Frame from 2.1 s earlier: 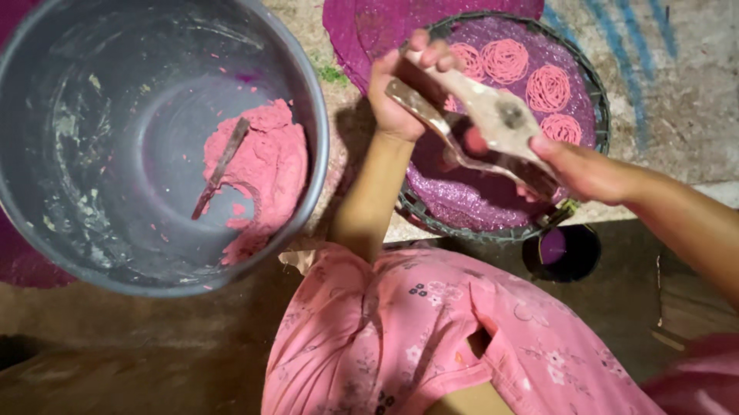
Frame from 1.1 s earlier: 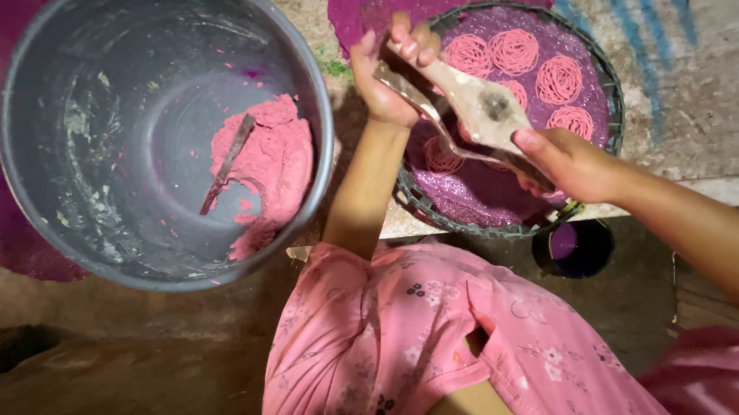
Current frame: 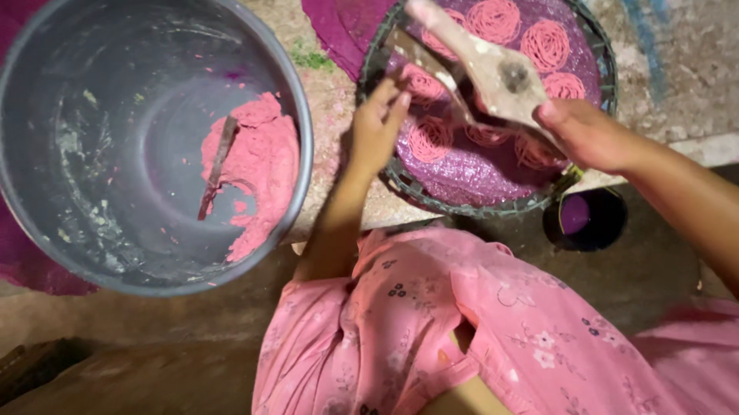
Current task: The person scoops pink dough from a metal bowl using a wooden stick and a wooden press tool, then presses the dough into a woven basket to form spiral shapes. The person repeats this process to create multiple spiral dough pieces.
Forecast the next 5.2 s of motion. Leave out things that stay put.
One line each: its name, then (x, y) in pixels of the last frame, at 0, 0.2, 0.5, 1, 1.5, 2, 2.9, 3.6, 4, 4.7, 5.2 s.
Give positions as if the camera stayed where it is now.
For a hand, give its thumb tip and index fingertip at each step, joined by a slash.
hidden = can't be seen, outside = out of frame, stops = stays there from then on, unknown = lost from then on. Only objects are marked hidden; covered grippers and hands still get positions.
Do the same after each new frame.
wooden dough press: (499, 86) (504, 137) (497, 136) (504, 140) (515, 140) (527, 125) (610, 107) (629, 125) (533, 20) outside outside
purple mesh liner with ten dough spirals: (491, 95) (490, 91) (490, 91) (490, 91) (490, 91) (490, 91) (490, 91) (490, 91) (490, 91) (490, 91) (475, 95)
left hand: (402, 88)/(402, 73) (376, 59)/(420, 69) (388, 60)/(418, 86) (391, 61)/(418, 86) (407, 63)/(431, 86) (467, 99)/(494, 129) (439, 152)/(451, 147) (457, 143)/(458, 140) (397, 130)/(408, 111) (358, 185)/(362, 168) (378, 120)/(365, 111)
right hand: (540, 109)/(538, 153) (556, 146)/(539, 190) (540, 154)/(551, 195) (549, 153)/(560, 190) (559, 155)/(569, 189) (570, 147)/(571, 172) (633, 179)/(580, 172) (638, 196)/(590, 178) (533, 77)/(524, 79) outside (557, 55)/(568, 43)

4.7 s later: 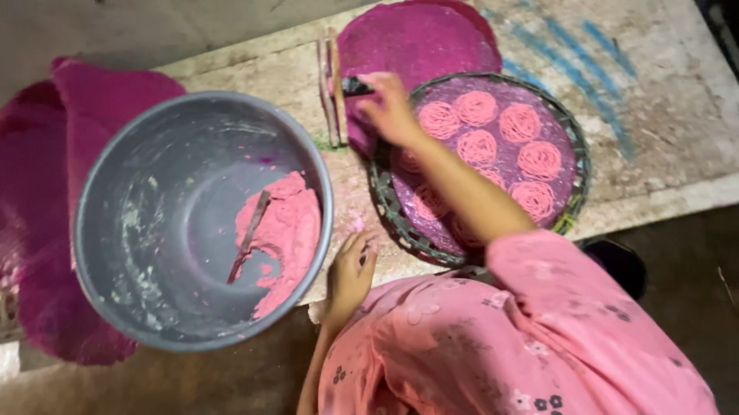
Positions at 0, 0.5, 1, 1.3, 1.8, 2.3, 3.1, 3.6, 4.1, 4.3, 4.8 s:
wooden dough press: (337, 88) (340, 90) (340, 90) (340, 90) (340, 90) (340, 90) (340, 90) (339, 81) (314, 17) (248, 226) (275, 329)
round woven basket: (480, 171) (480, 171) (480, 171) (480, 171) (480, 171) (456, 153) (467, 144) (484, 136) stops
purple mesh liner with ten dough spirals: (483, 159) (471, 164) (474, 155) (535, 95) (584, 38) (586, 36) (586, 36) (586, 36) hidden hidden hidden
left hand: (373, 247)/(376, 232) (388, 190)/(377, 183) (392, 155)/(385, 155) (443, 83)/(438, 86) (513, 4)/outside (375, 219)/(354, 226) (428, 222)/(427, 214) (347, 299)/(353, 276) (265, 278)/(251, 249) (287, 233)/(253, 201) (305, 306)/(315, 282)
right hand: (350, 97)/(353, 65) (539, 129)/(546, 119) (548, 100)/(552, 101) (637, 34)/(638, 36) outside (516, 185)/(500, 176) (559, 154)/(601, 140) (327, 113)/(345, 66) (359, 57)/(357, 36) (352, 208)/(332, 199) (341, 291)/(353, 271)

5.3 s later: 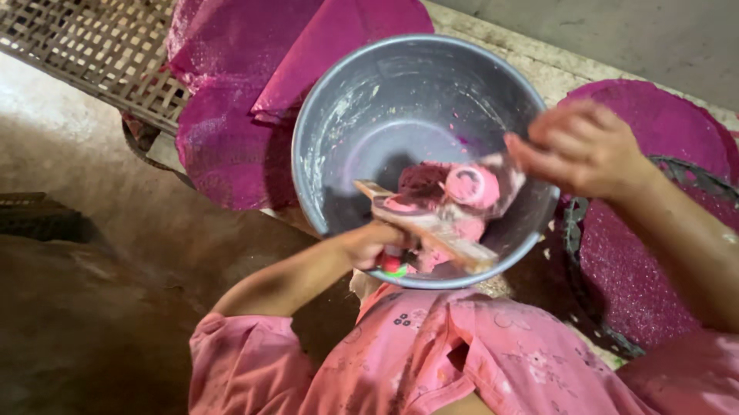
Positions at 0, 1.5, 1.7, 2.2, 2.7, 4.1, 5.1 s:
wooden dough press: (439, 219) (360, 208) (354, 202) (377, 179) (375, 163) (386, 170) (389, 136)
flat wooden stick: hidden hidden (433, 219) (477, 188) (457, 188) (454, 181) (456, 154)
left hand: (406, 232)/(416, 235) (391, 210)/(378, 196) (382, 206)/(365, 189) (393, 182)/(394, 165) (380, 178)/(375, 163) (394, 187)/(389, 168) (403, 144)/(394, 115)
right hand: (523, 150)/(511, 140) (471, 256)/(460, 256) (446, 256)/(427, 237) (503, 189)/(482, 171) (498, 205)/(490, 186) (529, 192)/(532, 188) (475, 189)/(470, 168)

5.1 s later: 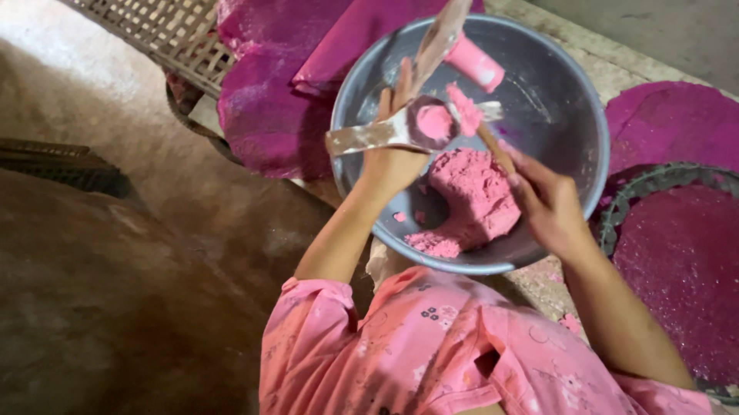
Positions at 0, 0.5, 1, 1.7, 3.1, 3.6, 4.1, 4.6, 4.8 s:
wooden dough press: (427, 115) (448, 146) (437, 165) (469, 172) (730, 334) (681, 310) (696, 311) (701, 313) (717, 318)
flat wooden stick: (492, 143) (499, 170) (490, 185) hidden (451, 201) stops
left hand: (439, 127)/(434, 96) (441, 154)/(434, 90) (437, 184)/(440, 134) (450, 215)/(463, 199) (678, 221)/outside (629, 200)/(650, 199) (639, 186)/(662, 195) (646, 190)/(666, 199) (661, 188)/(694, 213)
right hand: (506, 181)/(503, 159) (524, 182)/(524, 169) (546, 211)/(546, 204) (546, 195)/(532, 160) outside/(676, 380) (718, 363)/(660, 384) (734, 366)/(686, 399) (732, 364)/(700, 403) outside/(707, 400)

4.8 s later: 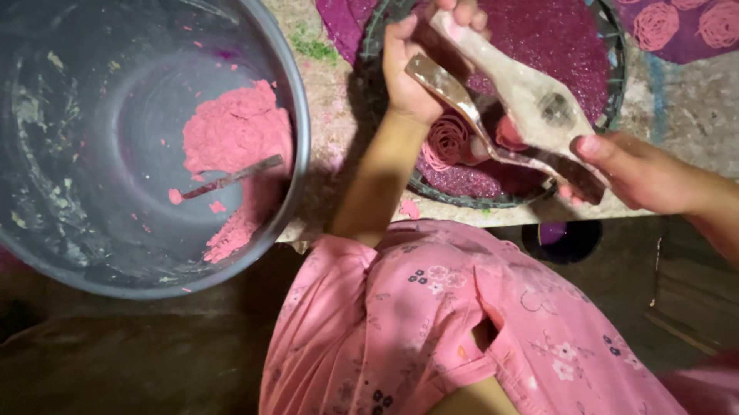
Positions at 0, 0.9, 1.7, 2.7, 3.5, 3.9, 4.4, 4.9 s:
wooden dough press: (529, 118) (551, 92) (466, 56) (483, 32) (536, 2) (577, 31) (531, 70) (455, 79)
left hand: (410, 17)/(450, 27) (432, 99)/(433, 63) outside outside (390, 40)/(388, 13) (376, 79)/(372, 55) (385, 129)/(356, 93) (337, 3)/(371, 32)
right hand: (583, 143)/(567, 183) (595, 135)/(545, 156) (511, 61)/(519, 110) (529, 46)/(539, 86) (571, 38)/(532, 74) (617, 81)/(555, 103) (575, 98)/(538, 126) (491, 91)/(503, 115)

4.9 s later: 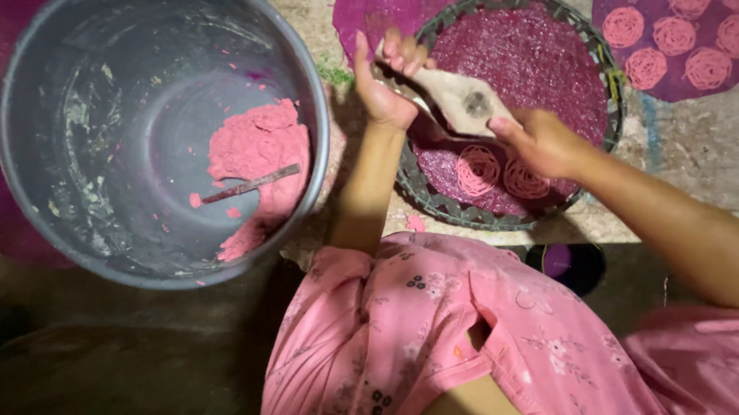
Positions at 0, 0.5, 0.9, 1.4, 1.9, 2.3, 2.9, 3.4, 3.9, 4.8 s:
wooden dough press: (462, 106) (460, 105) (451, 98) (485, 102) (493, 64) (375, 232) (143, 205) (266, 160) (241, 153) (260, 144)
left hand: (359, 35)/(387, 61) (355, 35)/(380, 61) (351, 25)/(376, 51) (402, 54)/(449, 69) (430, 96)/(419, 59) (434, 226)/(447, 211) (154, 244)/(170, 212) (285, 195)/(285, 169) (267, 188)/(272, 175) (283, 177)/(279, 156)
right hand: (495, 119)/(507, 143) (495, 114)/(508, 142) (489, 112)/(499, 136) (525, 115)/(538, 143) (519, 84)/(523, 110) (450, 232)/(447, 136) (379, 227)/(381, 194) (295, 127)/(246, 86) (281, 127)/(244, 91) (248, 89)/(209, 70)

